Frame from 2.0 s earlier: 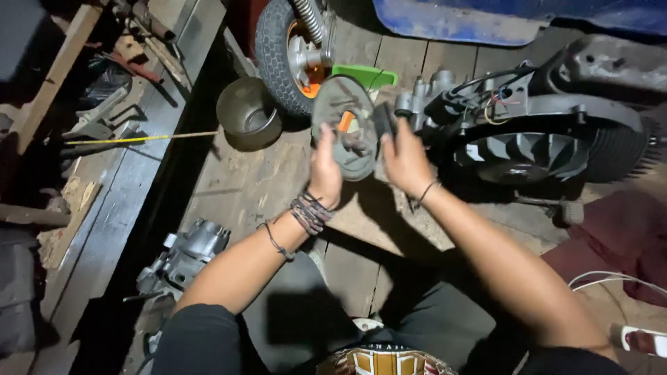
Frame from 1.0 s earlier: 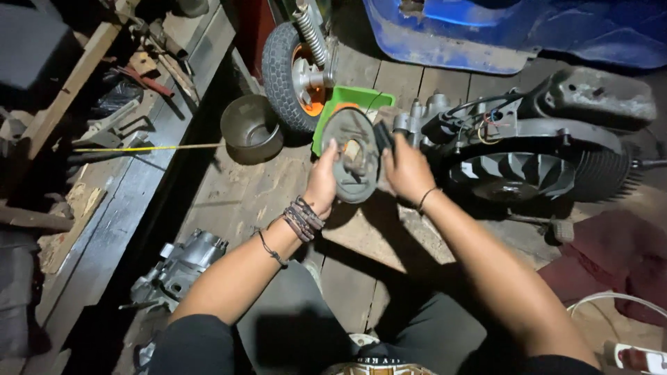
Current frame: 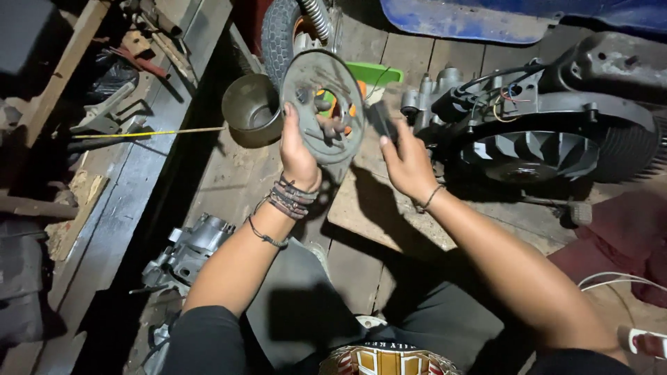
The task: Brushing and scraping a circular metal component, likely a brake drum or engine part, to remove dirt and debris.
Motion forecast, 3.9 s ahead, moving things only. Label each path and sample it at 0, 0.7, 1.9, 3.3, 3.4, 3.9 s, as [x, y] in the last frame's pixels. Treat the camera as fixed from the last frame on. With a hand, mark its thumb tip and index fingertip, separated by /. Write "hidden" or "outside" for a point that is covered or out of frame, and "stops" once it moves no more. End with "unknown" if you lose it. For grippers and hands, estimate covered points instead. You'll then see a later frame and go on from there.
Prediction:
round gray metal brake backing plate: [323, 106] [358, 135] [366, 117] [334, 122] [329, 123] [345, 133]
black folded sandpaper piece: [381, 121] [390, 114] [443, 88] [377, 134] [372, 140] [403, 112]
left hand: [281, 107]/[319, 102] [325, 106]/[359, 121] [314, 116]/[330, 105] [295, 101]/[328, 111] [284, 98]/[317, 106] [293, 92]/[331, 103]
right hand: [385, 141]/[384, 124] [394, 133]/[397, 112] [424, 111]/[442, 93] [386, 149]/[391, 143] [381, 158]/[386, 151] [406, 128]/[407, 123]

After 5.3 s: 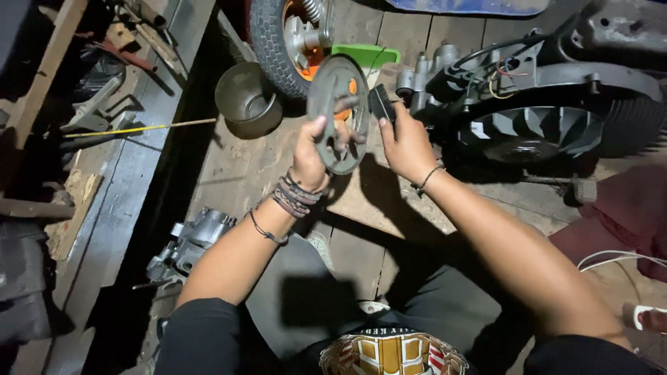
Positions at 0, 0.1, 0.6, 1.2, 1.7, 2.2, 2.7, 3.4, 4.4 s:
round gray metal brake backing plate: [339, 115] [322, 104] [322, 114] [337, 114] [341, 120] [344, 124] [353, 114] [338, 123] [342, 131]
black folded sandpaper piece: [380, 105] [370, 118] [363, 132] [408, 85] [383, 110] [389, 102] [406, 102] [384, 131] [392, 128]
left hand: [315, 112]/[336, 149] [293, 103]/[318, 107] [295, 95]/[323, 96] [310, 102]/[339, 130] [305, 99]/[339, 109] [304, 96]/[342, 89] [327, 121]/[356, 110] [308, 101]/[334, 87] [313, 97]/[349, 101]
right hand: [384, 123]/[386, 113] [376, 136]/[381, 124] [370, 151]/[370, 137] [411, 109]/[413, 93] [387, 127]/[390, 113] [387, 123]/[392, 95] [396, 122]/[413, 103] [394, 149]/[388, 134] [402, 144]/[400, 140]

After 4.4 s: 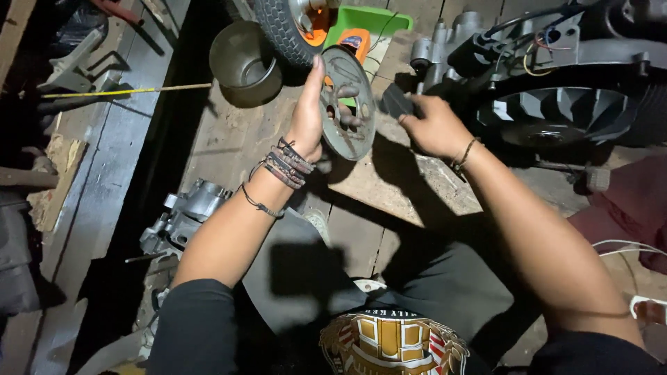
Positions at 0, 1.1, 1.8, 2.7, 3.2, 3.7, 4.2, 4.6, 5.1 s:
round gray metal brake backing plate: [346, 102] [349, 109] [347, 102] [369, 88] [366, 94] [345, 71] [333, 62] [371, 99] [374, 99]
black folded sandpaper piece: [397, 102] [385, 115] [391, 73] [375, 69] [362, 124] [397, 84] [363, 120] [425, 52] [378, 88]
left hand: [316, 62]/[354, 69] [321, 66]/[354, 83] [324, 63]/[337, 85] [334, 68]/[350, 89] [320, 65]/[341, 93] [293, 40]/[323, 66] [270, 37]/[301, 41] [327, 73]/[348, 93] [329, 69]/[355, 82]
right hand: [407, 120]/[405, 115] [394, 129]/[393, 134] [394, 96]/[395, 73] [389, 100]/[383, 73] [381, 135]/[369, 121] [407, 107]/[406, 91] [384, 135]/[378, 123] [430, 76]/[433, 58] [389, 109]/[390, 94]

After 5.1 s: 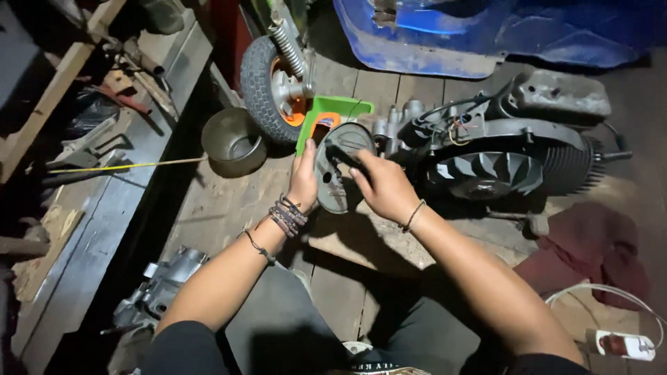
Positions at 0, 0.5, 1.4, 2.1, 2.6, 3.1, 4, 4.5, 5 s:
round gray metal brake backing plate: [343, 167] [347, 174] [325, 164] [333, 153] [343, 152] [336, 158] [315, 149] [309, 141] [315, 140]
black folded sandpaper piece: [345, 158] [369, 136] [362, 147] [390, 127] [402, 121] [387, 130] [361, 169] [356, 156] [339, 177]
left hand: [306, 145]/[327, 154] [316, 149]/[334, 158] [286, 120]/[321, 140] [360, 198]/[342, 163] [340, 173]/[316, 129] [286, 137]/[309, 145] [267, 140]/[279, 127] [263, 132]/[272, 118] [271, 134]/[280, 118]
right hand: [355, 174]/[355, 163] [379, 152]/[377, 139] [373, 167]/[373, 150] [381, 140]/[385, 125] [394, 143]/[405, 122] [384, 152]/[387, 131] [379, 184]/[373, 171] [368, 174]/[373, 165] [359, 176]/[355, 171]

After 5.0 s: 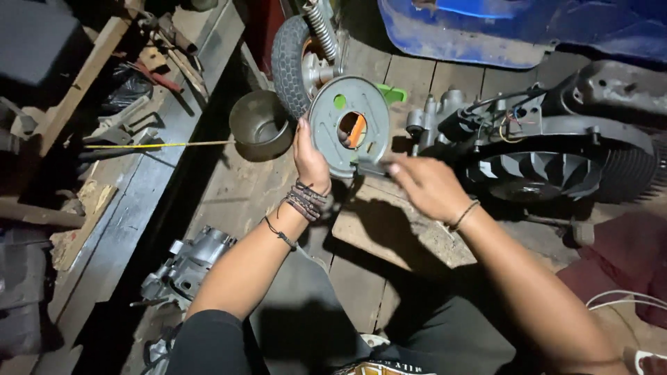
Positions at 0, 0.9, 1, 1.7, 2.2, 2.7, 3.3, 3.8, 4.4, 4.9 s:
round gray metal brake backing plate: [349, 127] [375, 138] [386, 141] [370, 130] [387, 139] [376, 135] [360, 128] [364, 121] [365, 120] [387, 124]
black folded sandpaper piece: [372, 168] [381, 147] [382, 152] [388, 144] [393, 147] [385, 140] [371, 133] [374, 134] [376, 129] [360, 112]
left hand: [304, 118]/[314, 102] [348, 133]/[352, 118] [358, 139]/[367, 123] [347, 121]/[353, 114] [369, 126]/[370, 117] [355, 121]/[361, 118] [337, 119]/[344, 115] [352, 118]/[350, 112] [351, 118]/[355, 111] [397, 158]/[390, 123]
right hand: [394, 169]/[389, 163] [409, 160]/[393, 143] [405, 161]/[390, 144] [417, 174]/[406, 145] [415, 171]/[408, 144] [409, 155]/[403, 141] [395, 148]/[384, 131] [400, 153]/[398, 150] [405, 152]/[397, 135] [404, 155]/[410, 152]

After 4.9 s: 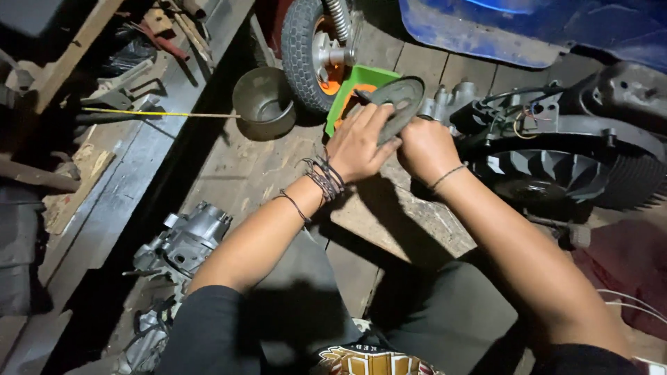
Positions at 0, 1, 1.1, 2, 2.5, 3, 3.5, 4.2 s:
round gray metal brake backing plate: [394, 108] [373, 107] [378, 107] [356, 115] [366, 124] [368, 124] [361, 117] [372, 126]
black folded sandpaper piece: [365, 97] [436, 90] [449, 86] [384, 127] stops
left hand: [401, 143]/[397, 108] [392, 159]/[397, 121] [394, 164]/[401, 122] [318, 93]/[322, 93] [328, 98]/[333, 99] [329, 98]/[336, 101] [320, 95]/[326, 98] [334, 99]/[341, 104]
right hand: [406, 143]/[412, 141] [410, 112]/[415, 112] [416, 111]/[422, 108] [409, 160]/[400, 116] [417, 162]/[393, 123] [416, 158]/[387, 123] [412, 159]/[389, 119] [416, 154]/[393, 118]

